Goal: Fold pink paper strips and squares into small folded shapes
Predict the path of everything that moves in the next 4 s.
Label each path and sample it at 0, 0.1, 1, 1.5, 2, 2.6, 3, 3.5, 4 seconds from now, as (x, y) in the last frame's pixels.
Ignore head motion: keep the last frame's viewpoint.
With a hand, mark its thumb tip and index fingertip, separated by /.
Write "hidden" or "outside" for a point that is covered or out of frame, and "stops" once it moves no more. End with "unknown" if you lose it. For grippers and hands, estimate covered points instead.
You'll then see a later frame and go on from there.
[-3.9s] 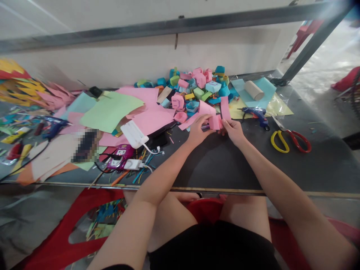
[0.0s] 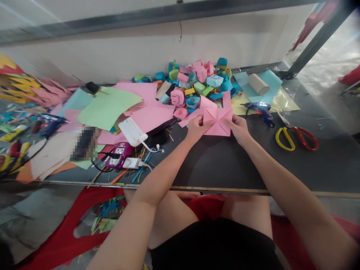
left hand: (215, 121)/(210, 119) (216, 122)/(210, 119) (215, 120)/(214, 117) (216, 124)/(209, 109) (213, 121)/(206, 108) (214, 119)/(209, 115) (213, 121)/(209, 116) (213, 122)/(212, 119) (213, 123)/(213, 121)
right hand: (221, 120)/(221, 120) (220, 121)/(221, 123) (217, 124)/(221, 128) (219, 120)/(225, 127) (218, 120)/(226, 127) (218, 120)/(223, 126) (221, 122)/(222, 108) (224, 119)/(220, 116) (235, 111)/(232, 115)

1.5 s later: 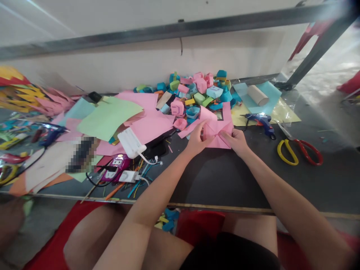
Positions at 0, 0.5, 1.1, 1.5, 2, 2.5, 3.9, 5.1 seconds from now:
pink origami paper square: (217, 134) (218, 133) (217, 132) (215, 133) (216, 137) (221, 135) (222, 142) (225, 146)
left hand: (215, 136)/(209, 120) (213, 133)/(206, 119) (213, 130)/(209, 126) (213, 132)/(209, 127) (213, 133)/(212, 129) (213, 134)/(212, 131) (209, 149)/(214, 153) (213, 148)/(223, 143)
right hand: (218, 132)/(224, 139) (218, 132)/(226, 138) (218, 131)/(223, 137) (220, 133)/(222, 119) (223, 130)/(220, 126) (235, 123)/(232, 126) (237, 135)/(238, 120) (235, 140)/(227, 138)

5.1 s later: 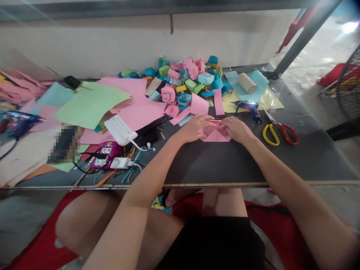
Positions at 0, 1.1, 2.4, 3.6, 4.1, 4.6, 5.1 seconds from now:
pink origami paper square: (217, 132) (213, 126) stops
left hand: (205, 134)/(214, 129) (209, 135)/(213, 135) (206, 127)/(203, 132) (203, 127)/(200, 131) (203, 126)/(203, 126) (218, 143)/(210, 128) (217, 143)/(202, 128)
right hand: (226, 126)/(218, 125) (218, 133)/(218, 137) (217, 127)/(225, 132) (219, 128)/(223, 131) (219, 128)/(223, 130) (215, 134)/(207, 129) (221, 143)/(219, 131)

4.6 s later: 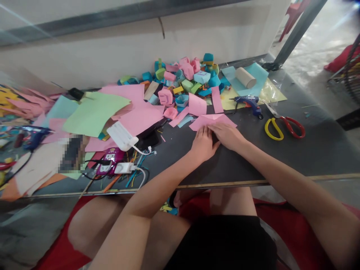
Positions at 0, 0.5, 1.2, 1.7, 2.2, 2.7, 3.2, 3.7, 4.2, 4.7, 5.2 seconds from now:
pink origami paper square: (213, 122) (213, 124) (210, 137) (215, 130) (213, 131) (213, 131) (212, 131) (213, 129) (214, 131) (213, 132) (211, 131)
left hand: (219, 142)/(209, 127) (218, 142)/(202, 127) (208, 136)/(211, 128) (208, 136)/(211, 135) (206, 137)/(207, 140) (209, 141)/(209, 137) (208, 138)/(209, 139) (208, 136)/(211, 135) (211, 136)/(211, 132) (208, 129)/(209, 128) (207, 128)/(207, 128)
right hand: (216, 132)/(207, 128) (221, 141)/(219, 129) (217, 145)/(209, 144) (211, 139)/(211, 142) (217, 130)/(217, 134) (214, 138)/(211, 133) (215, 138)/(213, 138) (216, 134)/(214, 136) (214, 135)/(220, 135) (217, 129)/(214, 129) (217, 130)/(208, 125)

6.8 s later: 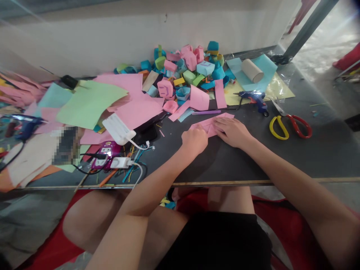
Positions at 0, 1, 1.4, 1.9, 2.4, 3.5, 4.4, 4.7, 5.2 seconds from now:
left hand: (202, 133)/(200, 128) (205, 131)/(204, 122) (207, 131)/(199, 121) (207, 131)/(200, 121) (207, 131)/(200, 121) (211, 130)/(213, 124) (212, 132)/(212, 126) (210, 129)/(211, 128) (206, 124)/(206, 128)
right hand: (216, 129)/(210, 123) (212, 131)/(205, 121) (217, 131)/(216, 116) (216, 132)/(216, 115) (217, 127)/(214, 123) (217, 131)/(212, 121) (218, 130)/(214, 125) (220, 127)/(214, 128) (219, 121)/(223, 124)

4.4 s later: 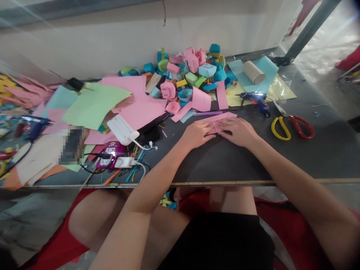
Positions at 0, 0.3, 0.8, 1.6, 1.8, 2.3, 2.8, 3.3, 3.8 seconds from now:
left hand: (213, 133)/(214, 127) (211, 129)/(212, 129) (208, 125)/(207, 128) (206, 124)/(207, 126) (206, 124)/(207, 126) (217, 136)/(208, 123) (216, 136)/(207, 123) (220, 141)/(205, 123) (213, 129)/(208, 121)
right hand: (219, 130)/(215, 126) (221, 128)/(216, 128) (221, 121)/(224, 125) (222, 121)/(225, 124) (221, 119)/(224, 124) (223, 120)/(223, 122) (224, 121)/(217, 118) (217, 136)/(212, 122) (223, 132)/(219, 119)

